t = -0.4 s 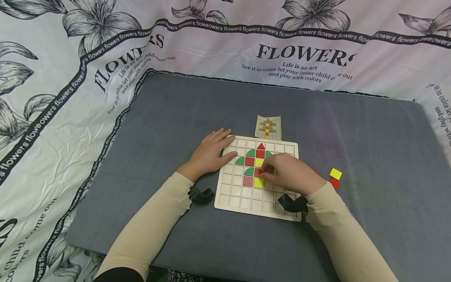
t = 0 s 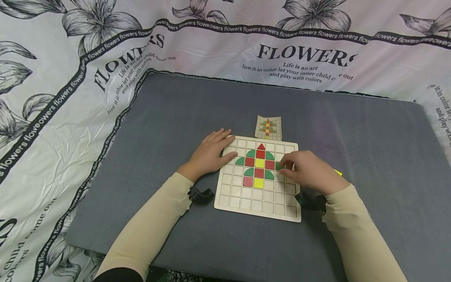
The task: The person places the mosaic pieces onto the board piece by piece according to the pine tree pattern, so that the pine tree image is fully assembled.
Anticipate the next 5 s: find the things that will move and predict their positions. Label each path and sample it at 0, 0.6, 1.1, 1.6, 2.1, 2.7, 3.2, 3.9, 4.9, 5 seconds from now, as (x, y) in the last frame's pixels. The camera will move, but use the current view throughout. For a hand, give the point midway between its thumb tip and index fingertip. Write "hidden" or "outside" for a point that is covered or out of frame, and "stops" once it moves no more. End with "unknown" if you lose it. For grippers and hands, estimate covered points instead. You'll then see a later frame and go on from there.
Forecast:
red square tile: (313, 174) (312, 174) (311, 174) (307, 174) (292, 175) (279, 179) (269, 183) stops
right hand: (282, 171) (306, 169) (313, 174) (310, 177) (297, 178) (283, 181) (274, 185) (274, 184) (287, 178) (290, 176)

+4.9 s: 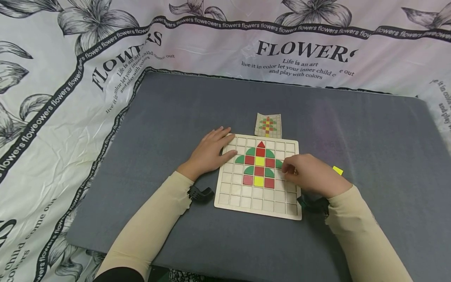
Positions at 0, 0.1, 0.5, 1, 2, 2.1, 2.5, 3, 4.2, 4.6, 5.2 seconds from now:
green quarter-circle tile: (321, 184) (321, 184) (321, 184) (321, 181) (319, 181) (318, 180) (311, 177) (298, 176) (281, 182) stops
right hand: (287, 177) (290, 174) (305, 171) (320, 177) (320, 181) (318, 179) (310, 179) (300, 179) (287, 183) (283, 183) (281, 184)

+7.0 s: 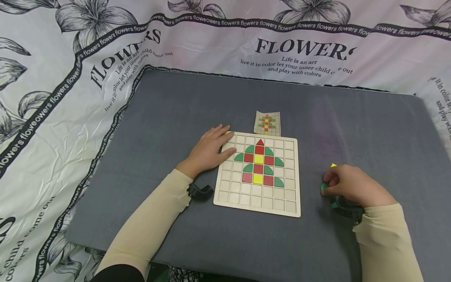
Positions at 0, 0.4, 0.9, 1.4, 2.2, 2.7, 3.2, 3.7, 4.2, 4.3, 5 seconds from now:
green quarter-circle tile: (324, 188) (319, 185) (310, 181) (292, 174) (259, 168) (242, 171) (238, 174) (236, 178) stops
right hand: (325, 189) (320, 187) (309, 181) (297, 173) (265, 168) (250, 171) (244, 173) (243, 176) (245, 176) stops

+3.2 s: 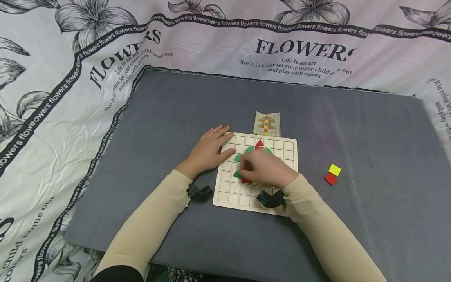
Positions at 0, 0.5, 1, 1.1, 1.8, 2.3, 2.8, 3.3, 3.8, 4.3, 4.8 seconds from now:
red square tile: (331, 179) (331, 179) (331, 179) (331, 179) (331, 179) (331, 179) (331, 179) (331, 179) (327, 181) (309, 177) (279, 179)
right hand: (244, 174) (243, 177) (244, 177) (245, 177) (247, 178) (261, 165) (318, 173) (334, 185) (330, 185) (313, 180) (285, 182)

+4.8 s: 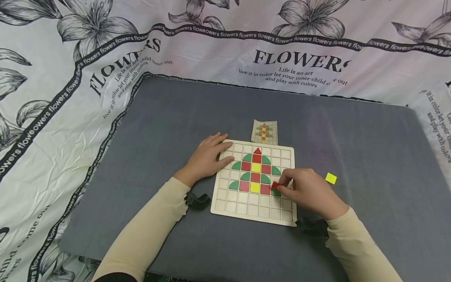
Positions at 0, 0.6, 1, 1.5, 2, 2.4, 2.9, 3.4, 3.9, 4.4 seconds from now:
red square tile: (276, 186) (254, 198) stops
yellow square tile: (331, 179) (331, 179) (331, 179) (331, 179) (331, 179) (331, 179) (331, 178) (318, 183) (291, 188) hidden
right hand: (282, 190) (261, 199) (259, 200) (268, 193) (299, 176) (320, 172) (328, 176) (318, 183) (295, 189) unknown

